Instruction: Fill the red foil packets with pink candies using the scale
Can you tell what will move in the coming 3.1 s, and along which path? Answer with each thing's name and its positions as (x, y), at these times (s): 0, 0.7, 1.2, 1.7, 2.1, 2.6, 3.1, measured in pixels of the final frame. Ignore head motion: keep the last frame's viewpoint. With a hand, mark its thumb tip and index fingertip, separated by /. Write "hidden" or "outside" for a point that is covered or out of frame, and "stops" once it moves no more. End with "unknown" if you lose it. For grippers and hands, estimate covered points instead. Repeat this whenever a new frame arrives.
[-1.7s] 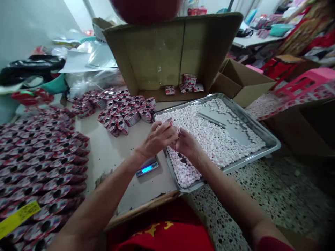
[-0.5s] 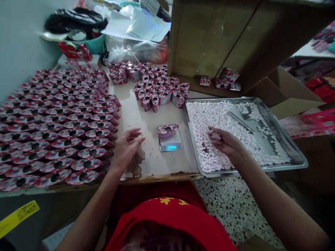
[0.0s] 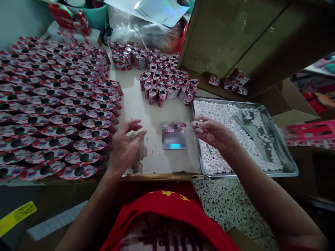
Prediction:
handful of pink candies: (198, 126) (186, 119) (187, 121) (202, 124) (186, 120) (185, 121) (215, 127)
left hand: (145, 131)/(141, 121) (164, 138)/(162, 125) (161, 137)/(156, 121) (160, 135)/(154, 123) (159, 139)/(154, 124) (160, 140)/(155, 126) (164, 137)/(160, 126)
right hand: (197, 124)/(197, 120) (180, 121)/(179, 124) (180, 126)/(180, 123) (202, 127)/(202, 119) (179, 126)/(179, 125) (175, 128)/(173, 127) (213, 126)/(215, 120)

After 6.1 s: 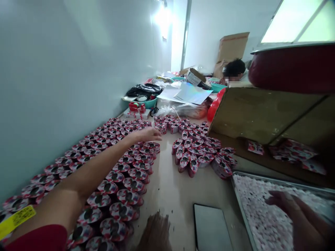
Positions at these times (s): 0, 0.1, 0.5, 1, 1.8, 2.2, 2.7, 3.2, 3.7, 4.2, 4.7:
red foil packet: hidden hidden hidden hidden (141, 111) (193, 211) (222, 233) (220, 236) (220, 236) (217, 227) outside
red foil packet: hidden hidden hidden hidden (162, 134) (211, 183) (209, 180) stops
left hand: (160, 139)/(160, 137) (162, 134)/(162, 124) (160, 120)/(159, 113) (158, 122)/(158, 121) (139, 104)/(135, 107) (194, 219)/(186, 217) (219, 235)/(216, 225) outside/(185, 245) (197, 244)/(193, 223) (206, 234)/(200, 206) outside

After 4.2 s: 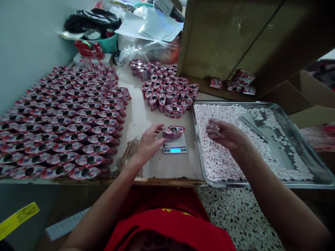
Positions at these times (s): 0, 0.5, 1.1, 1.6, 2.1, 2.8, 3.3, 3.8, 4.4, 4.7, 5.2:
red foil packet: (173, 132) (209, 126) (208, 127) (177, 130) (174, 131) (174, 131) (175, 132) (152, 108) (123, 86) hidden hidden
red foil packet: (174, 110) (174, 110) (174, 110) (174, 110) (174, 110) (174, 110) (174, 110) (174, 110) (174, 110) (171, 110) (176, 131)
left hand: (167, 139)/(164, 126) (207, 129)/(213, 131) (201, 129)/(207, 128) (175, 134)/(173, 126) (164, 129)/(157, 116) (163, 130)/(159, 120) (170, 141)/(167, 124) (159, 112)/(157, 106) (131, 89)/(131, 86) (130, 88)/(130, 74) (146, 144)/(150, 131)
right hand: (210, 121)/(214, 124) (220, 126)/(216, 127) (212, 127)/(208, 121) (219, 128)/(219, 124) (226, 115)/(223, 114) (207, 144)/(209, 145) (192, 132)/(189, 131) (196, 117)/(196, 117) (176, 113)/(175, 108) (174, 112)/(176, 114) (203, 132)/(204, 131)

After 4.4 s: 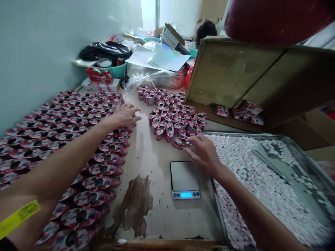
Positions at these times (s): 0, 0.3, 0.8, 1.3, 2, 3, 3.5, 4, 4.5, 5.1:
red foil packet: (182, 142) (181, 143) (189, 172) (189, 172) (189, 169) (183, 169) (188, 168) (186, 162) (134, 109) (135, 112)
red foil packet: (169, 132) (169, 132) (169, 132) (169, 132) (169, 132) (169, 132) (169, 132) (169, 132) (170, 133) (184, 175)
left hand: (139, 117)/(138, 113) (139, 118)/(139, 104) (155, 192)/(160, 176) (164, 181)/(161, 168) (191, 176)/(188, 165) (188, 175)/(187, 163) (188, 180)/(188, 163) (189, 168)/(188, 160) (136, 109)/(138, 107) (142, 116)/(142, 106)
right hand: (187, 148)/(186, 142) (185, 147)/(187, 148) (224, 180)/(224, 178) (228, 189)/(222, 183) (238, 181)/(234, 178) (197, 164)/(193, 165) (229, 180)/(227, 181) (212, 167)/(206, 164) (180, 134)/(174, 132) (188, 172)/(192, 178)

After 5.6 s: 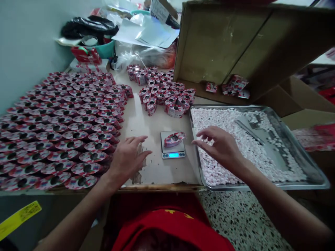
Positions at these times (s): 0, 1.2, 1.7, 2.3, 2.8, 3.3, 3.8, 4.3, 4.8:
red foil packet: (174, 139) (199, 136) (206, 136) (174, 137) (171, 137) stops
handful of pink candies: hidden hidden (212, 143) (208, 134) (190, 131) (183, 128) (197, 132) (208, 135) hidden
left hand: (149, 151)/(148, 139) (193, 138)/(200, 135) (201, 136)/(205, 132) (170, 145)/(167, 131) (147, 139)/(143, 128) (158, 140)/(154, 126) (161, 145)/(159, 130) (161, 141)/(157, 130) (158, 144)/(153, 130)
right hand: (194, 141)/(198, 139) (207, 134)/(204, 134) (213, 134)/(215, 131) (206, 125)/(205, 126) (185, 126)/(183, 125) (176, 122)/(182, 127) (170, 143)/(170, 133) (207, 136)/(208, 128) (169, 134)/(172, 137)

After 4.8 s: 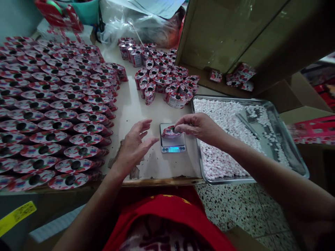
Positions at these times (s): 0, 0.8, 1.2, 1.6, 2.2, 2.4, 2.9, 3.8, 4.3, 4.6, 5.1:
red foil packet: (172, 132) (172, 132) (172, 132) (172, 132) (179, 130) (164, 113) (107, 34) hidden hidden hidden hidden
red foil packet: (175, 100) (175, 100) (175, 100) (175, 100) (175, 100) (175, 100) (174, 99) (175, 131) stops
handful of pink candies: hidden hidden (214, 130) (190, 125) (199, 114) hidden hidden hidden hidden hidden hidden
left hand: (158, 138)/(152, 122) (161, 140)/(157, 125) (161, 134)/(156, 122) (162, 136)/(157, 126) (177, 139)/(178, 126) (162, 117)/(163, 112) (113, 45)/(116, 37) (124, 71)/(117, 65) (123, 92)/(119, 84) (122, 126)/(125, 117) (153, 148)/(151, 139)
right hand: (172, 128)/(175, 131) (167, 124)/(175, 126) (212, 128)/(212, 117) (186, 123)/(188, 123) (199, 114)/(194, 111) (191, 97)/(187, 100) (181, 103)/(182, 108) (182, 134)/(182, 141) (198, 126)/(200, 128) (240, 131)/(241, 127) (223, 130)/(226, 130)

